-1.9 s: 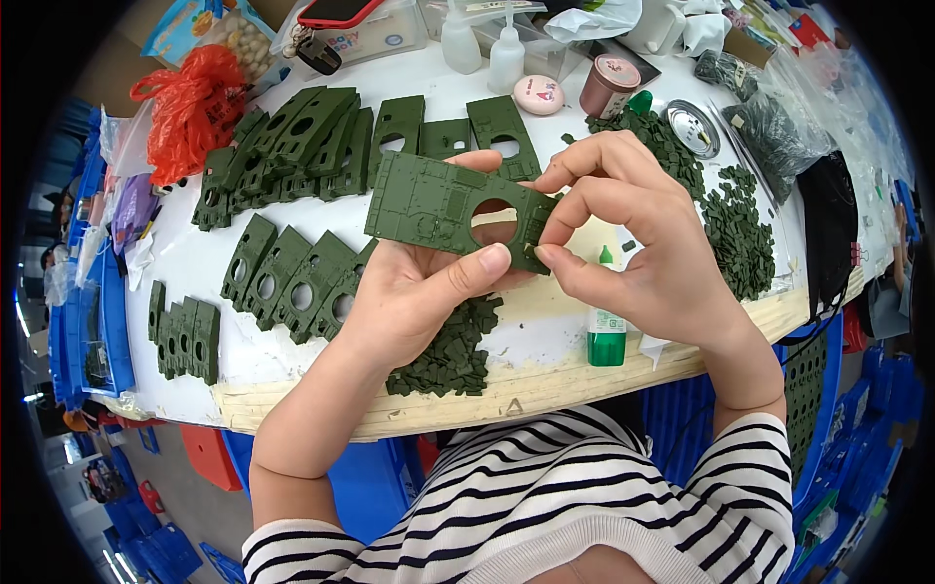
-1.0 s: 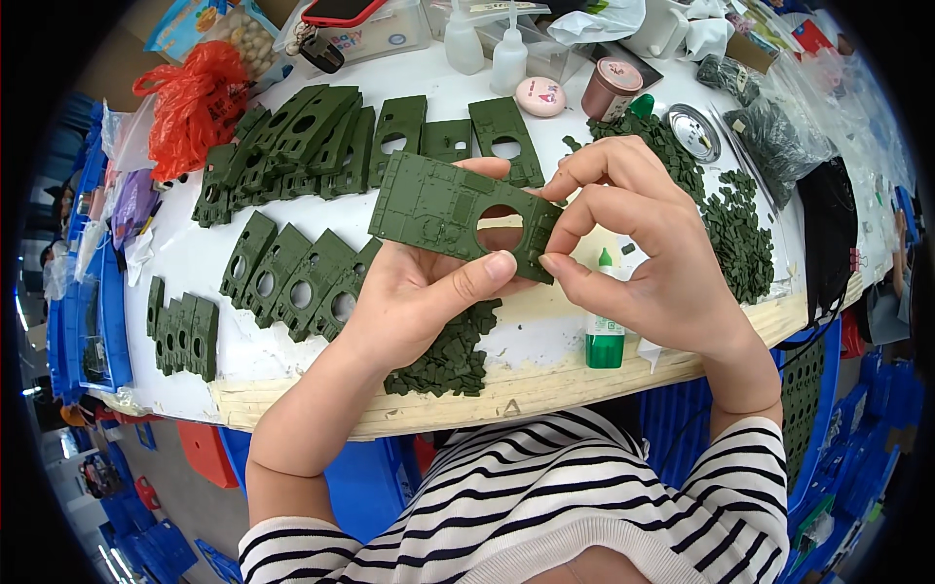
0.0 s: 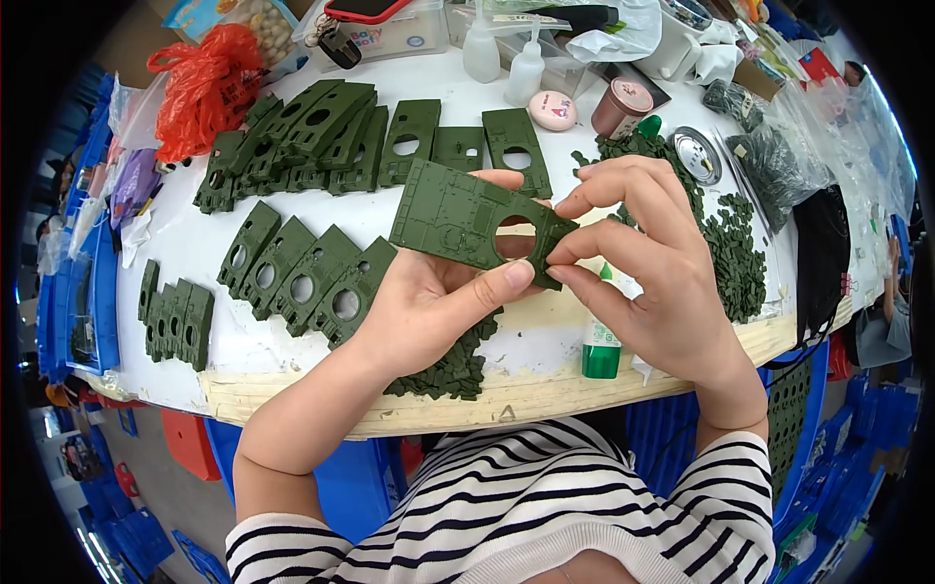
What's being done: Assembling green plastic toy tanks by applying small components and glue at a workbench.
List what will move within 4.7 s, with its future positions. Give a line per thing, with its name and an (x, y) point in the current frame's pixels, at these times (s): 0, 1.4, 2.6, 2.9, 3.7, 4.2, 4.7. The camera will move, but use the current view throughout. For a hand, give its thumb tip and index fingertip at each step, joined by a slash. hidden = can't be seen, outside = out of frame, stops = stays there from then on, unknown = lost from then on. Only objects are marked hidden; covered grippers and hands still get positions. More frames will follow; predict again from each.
green toy tank hull: (484, 225) (487, 228) (457, 212) (459, 213) (476, 235) (483, 246) (498, 257)
left hand: (526, 265)/(510, 173) (533, 270)/(515, 177) (504, 241)/(496, 153) (506, 243)/(498, 153) (492, 280)/(522, 192) (499, 281)/(524, 198) (521, 285)/(532, 225)
right hand: (575, 274)/(579, 260) (579, 273)/(588, 262) (564, 291)/(555, 253) (561, 290)/(550, 257) (616, 246)/(619, 187) (595, 254)/(590, 185) (545, 313)/(532, 182)

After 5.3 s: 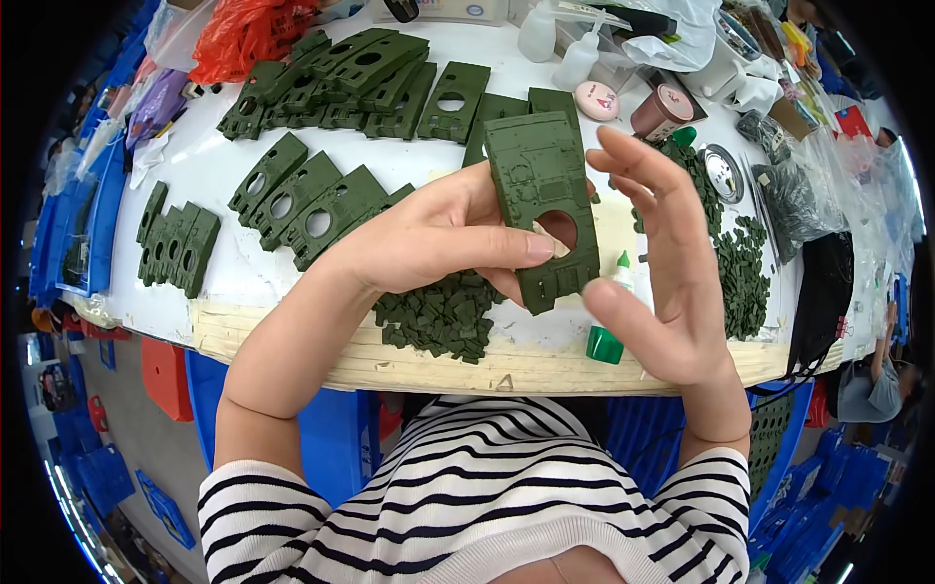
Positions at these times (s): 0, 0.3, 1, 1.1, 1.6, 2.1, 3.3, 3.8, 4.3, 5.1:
green toy tank hull: (544, 209) (540, 206) (226, 288) (226, 285) (218, 276) (220, 267) stops
green toy tank hull: (393, 200) (393, 200) (393, 200) (393, 200) (393, 200) (393, 200) (380, 233) (349, 159) (535, 96) (562, 196)
left hand: (555, 245)/(576, 194) (552, 220)/(565, 183) (222, 292)/(222, 270) (224, 286)/(218, 262) (242, 302)/(206, 256) (231, 296)/(203, 267) (358, 290)/(349, 249) (320, 231)/(303, 185) (518, 118)/(478, 27) (539, 247)/(542, 126)
right hand: (594, 283)/(613, 137) (643, 211)/(654, 114) (655, 207)/(657, 145) (651, 208)/(653, 146) (645, 206)/(646, 150) (636, 210)/(638, 154) (700, 166)/(706, 163) (672, 197)/(669, 181) (674, 198)/(675, 188) (690, 188)/(690, 167)

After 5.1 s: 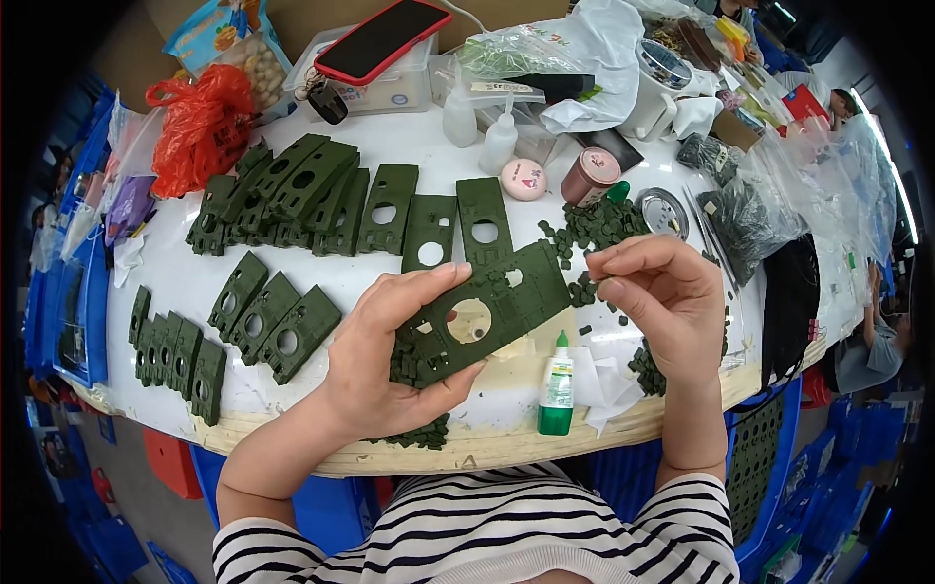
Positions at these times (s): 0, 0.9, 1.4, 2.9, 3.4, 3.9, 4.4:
green toy tank hull: (482, 312) (505, 331) (511, 337) (512, 342) (445, 248) (415, 235) (410, 223)
small green plastic hatch cover: (595, 285) (572, 300) (550, 311) hidden hidden hidden hidden
left hand: (469, 359)/(445, 267) (491, 369)/(486, 287) (490, 373)/(498, 307) (488, 382)/(474, 287) (432, 306)/(372, 188) (418, 287)/(348, 180) (411, 277)/(369, 184)
right hand: (607, 278)/(605, 257) (576, 310)/(578, 297) (557, 325)/(562, 311) (587, 302)/(590, 295) (570, 325)/(585, 305) (470, 396)/(475, 383) (472, 409)/(465, 401)

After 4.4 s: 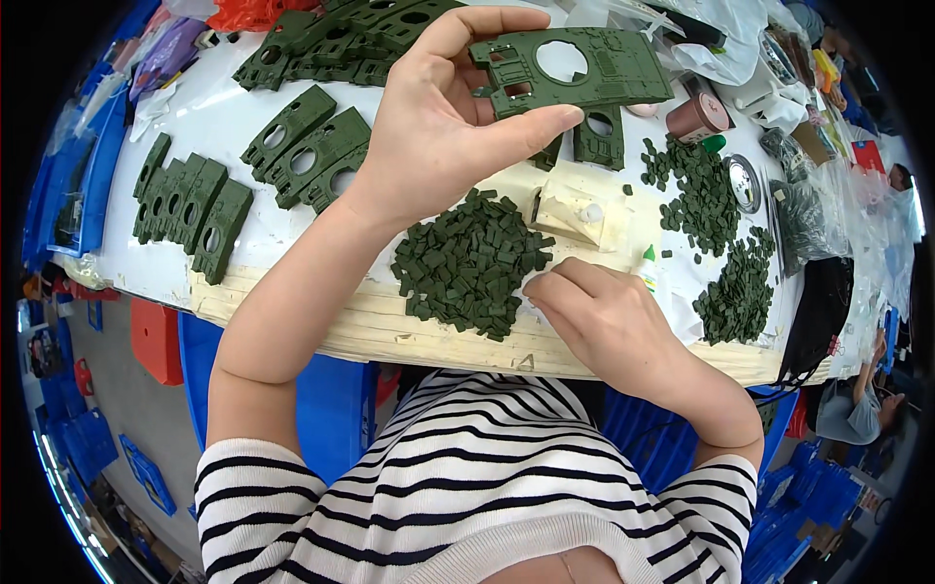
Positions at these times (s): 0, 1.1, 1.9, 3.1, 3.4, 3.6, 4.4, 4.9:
green toy tank hull: (573, 70) (590, 85) (615, 249) (610, 242) (611, 242) (626, 247) (539, 247) (561, 174)
left hand: (578, 114)/(537, 20) (559, 108)/(545, 28) (600, 277)/(635, 168) (598, 273)/(634, 167) (600, 275)/(638, 169) (610, 265)/(637, 148) (571, 133)/(632, 210) (600, 256)/(588, 113)
right hand: (545, 303)/(541, 292) (570, 332)/(566, 314) (626, 232)/(637, 221) (613, 236)/(628, 222) (615, 230)/(631, 216) (657, 205)/(658, 196) (616, 291)/(640, 175) (715, 243)/(735, 196)

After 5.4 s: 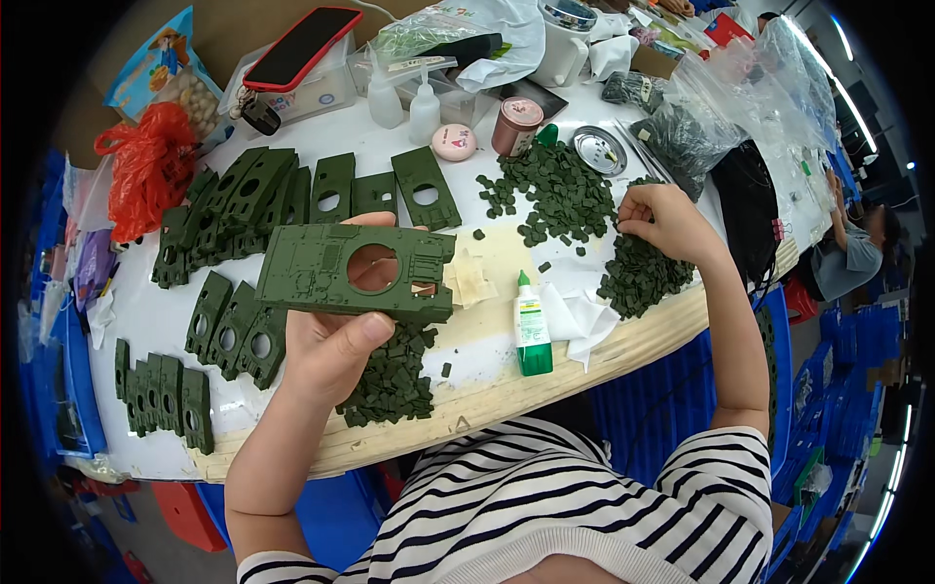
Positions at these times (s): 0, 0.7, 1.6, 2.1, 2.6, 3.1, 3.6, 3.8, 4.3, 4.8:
green toy tank hull: (358, 272) (356, 270) (372, 241) (379, 232) (378, 234) stops
small green plastic hatch piece: hidden hidden hidden (483, 186) (474, 251) (440, 279) (434, 282) stops
left hand: (387, 319)/(376, 211) (387, 321)/(378, 212) (360, 264)/(385, 193) (357, 257)/(391, 192) (373, 262)/(380, 191) (387, 272)/(378, 191) (393, 279)/(366, 189) (398, 283)/(367, 190) (404, 288)/(370, 190) (404, 289)/(369, 189)
right hand: (627, 226)/(630, 221) (636, 226)/(636, 227) (632, 198)/(627, 189) (501, 197)/(482, 169) (477, 264)/(453, 231) (458, 285)/(459, 276) (456, 288)/(462, 278) stops

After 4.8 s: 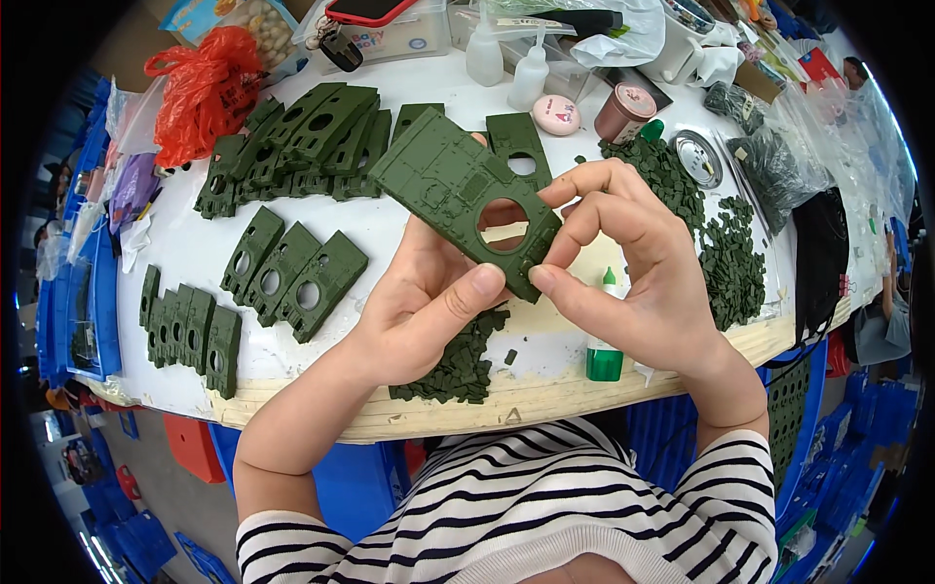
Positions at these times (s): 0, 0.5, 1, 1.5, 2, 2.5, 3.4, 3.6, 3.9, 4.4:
green toy tank hull: (222, 350) (222, 350) (222, 350) (222, 350) (222, 350) (222, 350) (222, 350) (222, 350) (208, 346) (196, 385)
green toy tank hull: (467, 201) (447, 187) (444, 181) (526, 231) (538, 272) (459, 310) (242, 358) (244, 355) (243, 358) (229, 399)
green toy tank hull: (199, 330) (199, 330) (199, 330) (199, 330) (199, 330) (199, 330) (199, 330) (199, 330) (195, 318) (182, 350)
left hand: (502, 269)/(469, 145) (471, 241)/(442, 130) (480, 252)/(432, 126) (495, 268)/(538, 202) (496, 285)/(555, 249) (450, 369)/(410, 276) (257, 382)/(225, 368) (245, 363)/(217, 358) (234, 363)/(207, 350) (218, 402)/(201, 395)
right hand: (548, 281)/(564, 269) (561, 282)/(531, 246) (526, 316)/(527, 255) (596, 207)/(595, 161) (600, 201)/(571, 179) (547, 278)/(523, 215) (569, 256)/(551, 244) (570, 260)/(552, 247) (570, 262)/(551, 249) (574, 236)/(555, 228)

